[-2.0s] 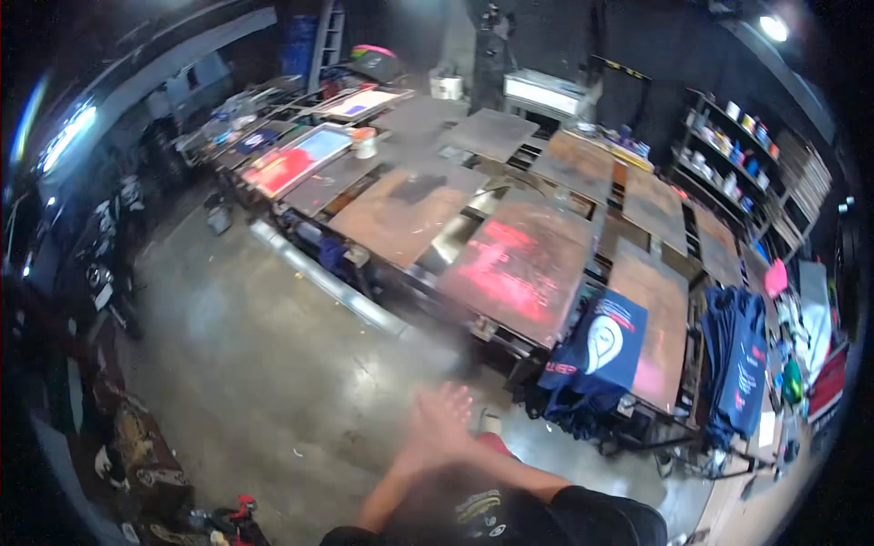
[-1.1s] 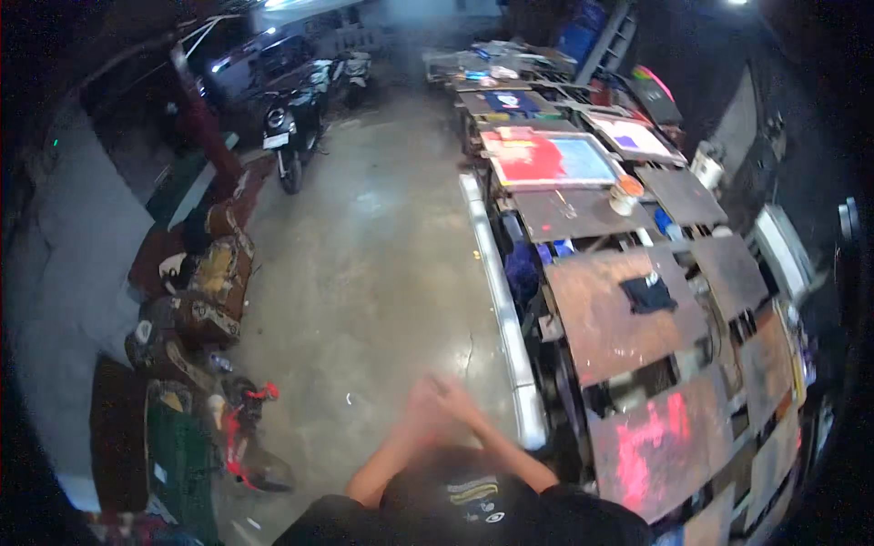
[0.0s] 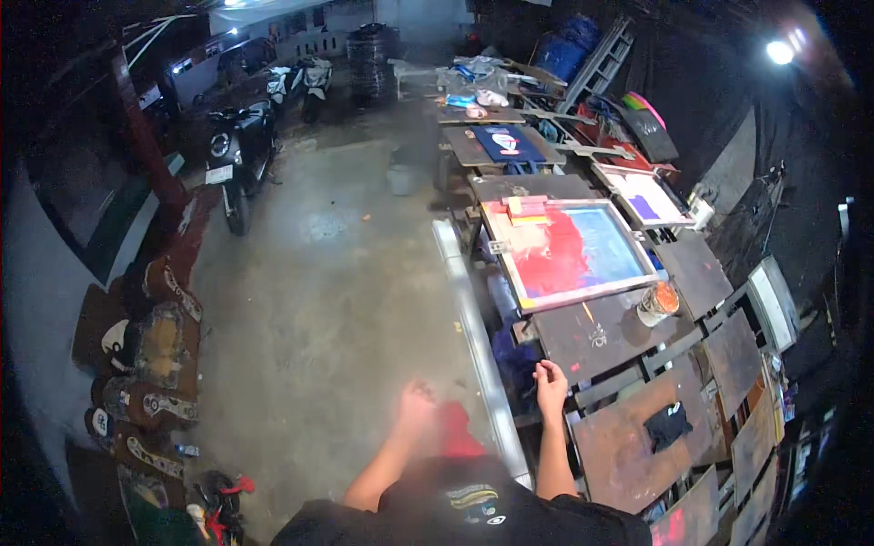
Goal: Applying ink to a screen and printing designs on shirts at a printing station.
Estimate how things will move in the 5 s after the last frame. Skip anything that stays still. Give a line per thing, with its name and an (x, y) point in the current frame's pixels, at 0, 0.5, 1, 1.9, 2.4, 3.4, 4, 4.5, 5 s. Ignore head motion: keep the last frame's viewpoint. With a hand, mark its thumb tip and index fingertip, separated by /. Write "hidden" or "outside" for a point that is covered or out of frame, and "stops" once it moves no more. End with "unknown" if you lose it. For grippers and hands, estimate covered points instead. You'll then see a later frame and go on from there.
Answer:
wooden printing screen with red and blue mesh: (574, 251) (574, 251) (574, 251) (570, 249) (565, 240) (559, 233) (565, 254) (547, 414) (522, 543)
left hand: (415, 377)/(419, 377) (419, 271)/(423, 270) (482, 197)/(483, 199) (506, 218)/(501, 227) (506, 198)/(500, 214) (501, 195)/(501, 211) (492, 188)/(496, 205) (539, 285)/(537, 303) (568, 417)/(552, 429)
right hand: (539, 366)/(539, 362) (560, 291)/(563, 290) (580, 304)/(588, 310) (547, 304)/(558, 336) (564, 309)/(546, 328) (529, 280)/(519, 298) (491, 325)/(488, 347) (417, 441)/(405, 455) (388, 533)/(378, 536)

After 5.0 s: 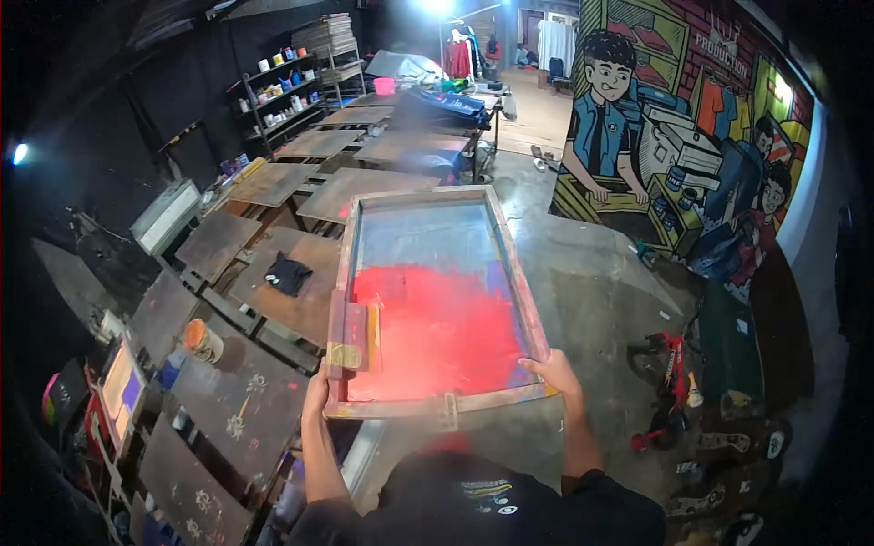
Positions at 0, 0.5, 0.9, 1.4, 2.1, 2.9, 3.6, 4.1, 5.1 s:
wooden printing screen with red and blue mesh: (433, 298) (468, 232) (497, 203) (498, 167) (454, 136) (416, 136) (413, 134) (412, 142) (412, 151)
left hand: (327, 360)/(345, 365) (372, 278)/(386, 290) (414, 236)/(421, 244) (427, 205)/(434, 210) (400, 179)/(405, 181) (392, 182)/(399, 185) (407, 171)/(409, 178) (409, 179)/(413, 181) (417, 181)/(420, 185)
right hand: (521, 364)/(530, 366) (540, 292)/(551, 297) (555, 245)/(559, 248) (556, 199)/(556, 200) (504, 148)/(509, 152) (464, 129)/(466, 133) (454, 122)/(456, 126) (455, 133)/(455, 136) (454, 144)/(454, 148)

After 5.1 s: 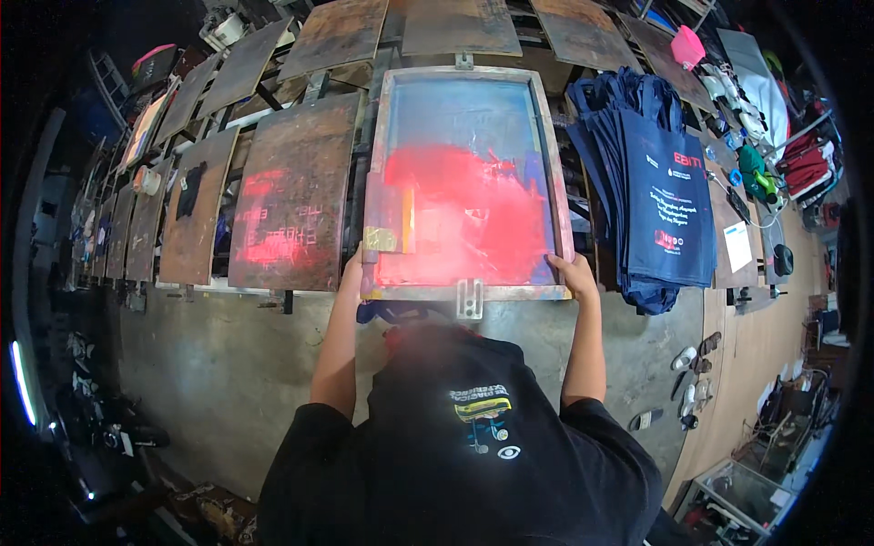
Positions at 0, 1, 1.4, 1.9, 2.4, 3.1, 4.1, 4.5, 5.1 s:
wooden squeegee with yellow blade: (388, 216) (388, 216) (388, 216) (388, 216) (388, 216) (388, 216) (394, 211) (432, 197) (417, 230)
left hand: (360, 242)/(379, 244) (382, 259)/(373, 251) (378, 261)/(372, 253) (379, 263)/(372, 257) (363, 264)/(357, 263) (313, 255)/(313, 254) (328, 262)/(330, 260) (358, 237)/(360, 235) (380, 234)/(380, 227)
right hand: (550, 257)/(552, 257) (554, 257)/(556, 255) (554, 260)/(555, 254) (556, 268)/(556, 258) (555, 259)/(561, 257) (560, 234)/(570, 235) (397, 238)/(413, 231) (445, 222)/(459, 220) (448, 250)/(444, 241)

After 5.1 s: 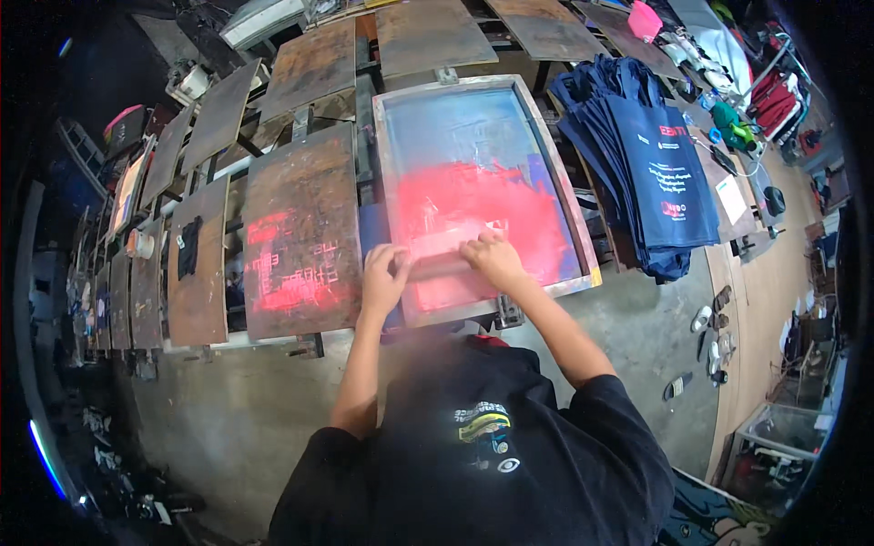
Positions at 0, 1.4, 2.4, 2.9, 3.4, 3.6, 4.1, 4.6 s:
wooden squeegee with yellow blade: (444, 247) (425, 223) hidden hidden (413, 230) stops
tub of orange ink: (139, 244) (139, 244) (139, 244) (139, 244) (139, 244) (142, 244) (131, 260) (136, 319)
left hand: (406, 258)/(404, 251) (288, 332)/(289, 327) (195, 403)/(198, 406) (132, 340)/(138, 329) (155, 261)/(141, 260) (159, 251)/(144, 250) (147, 266)/(134, 260) (155, 329)/(140, 318)
right hand: (473, 262)/(468, 253) (412, 247)/(424, 241) (175, 335)/(173, 329) (187, 299)/(184, 293) (171, 320)/(170, 315) (169, 323)/(168, 318) (165, 322)/(164, 315) (132, 344)/(129, 338)

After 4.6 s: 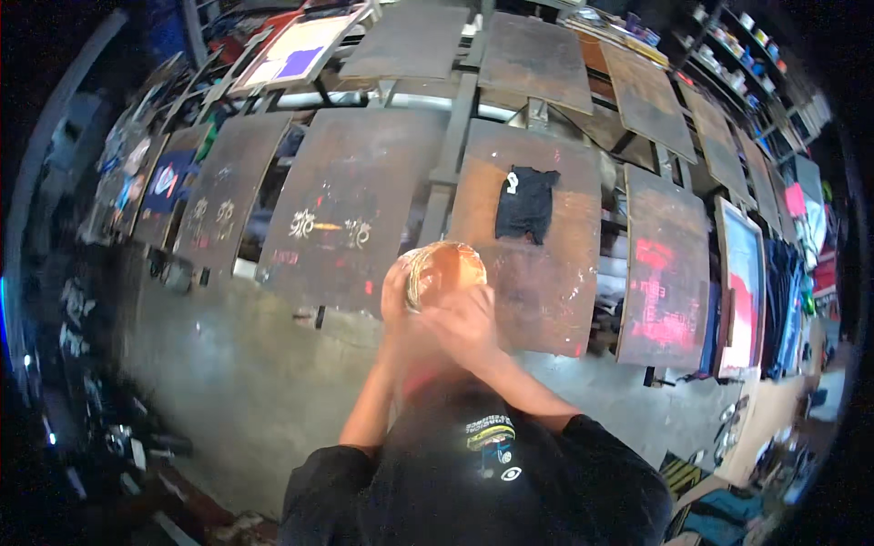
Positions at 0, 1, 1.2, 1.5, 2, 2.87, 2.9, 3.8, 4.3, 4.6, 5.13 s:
tub of orange ink: (445, 277) (476, 436) (498, 459) (571, 469) (681, 428) (743, 370) (744, 367) (759, 347) (765, 358) stops
thin ink spatula: hidden (517, 422) (539, 447) (603, 437) (695, 426) (746, 372) (747, 370) (763, 349) (767, 354) (770, 353) (759, 347)
left hand: (439, 299)/(407, 265) (472, 421)/(428, 437) (493, 440)/(452, 455) (567, 454)/(531, 457) (650, 421)/(662, 418) (719, 372)/(729, 359) (720, 371)/(730, 357) (737, 351)/(749, 337) (744, 361)/(754, 357) (744, 363)/(754, 361) (740, 359)/(747, 357)
right hand: (422, 327)/(427, 315) (529, 426)/(531, 418) (560, 447)/(560, 442) (635, 437)/(626, 437) (695, 432)/(698, 429) (754, 376)/(747, 383) (756, 374)/(749, 381) (768, 349)/(766, 361) (771, 355)/(770, 356) (774, 350)/(774, 351) (772, 338)/(765, 344)

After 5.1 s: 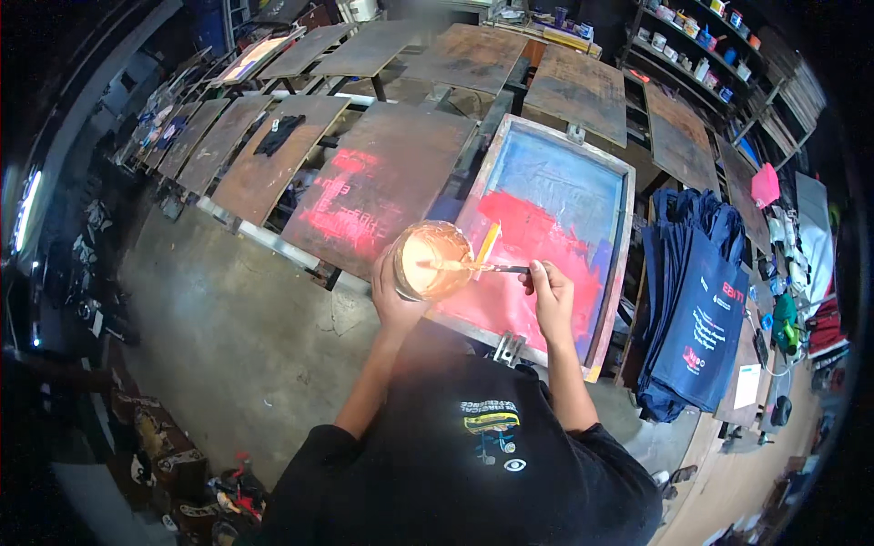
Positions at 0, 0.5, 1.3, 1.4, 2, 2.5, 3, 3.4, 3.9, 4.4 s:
tub of orange ink: (430, 261) (432, 248) (424, 249) (421, 248) (410, 251) (398, 251) (396, 261) stops
thin ink spatula: (478, 266) (481, 252) (476, 262) (480, 262) (504, 263) (521, 282) (499, 297) (504, 301) (513, 307) (520, 312)
left hand: (442, 285)/(393, 250) (445, 275)/(397, 236) (439, 275)/(395, 242) (435, 274)/(391, 243) (426, 277)/(383, 248) (421, 279)/(372, 252) (417, 289)/(367, 262) stops
right hand: (533, 265)/(524, 279) (531, 272)/(521, 275) (522, 283)/(515, 277) (523, 282)/(516, 276) (536, 292)/(536, 276) (553, 298)/(550, 290) (524, 308)/(520, 297) (538, 311)/(539, 304) (544, 320)/(541, 314) (554, 322)/(553, 317)

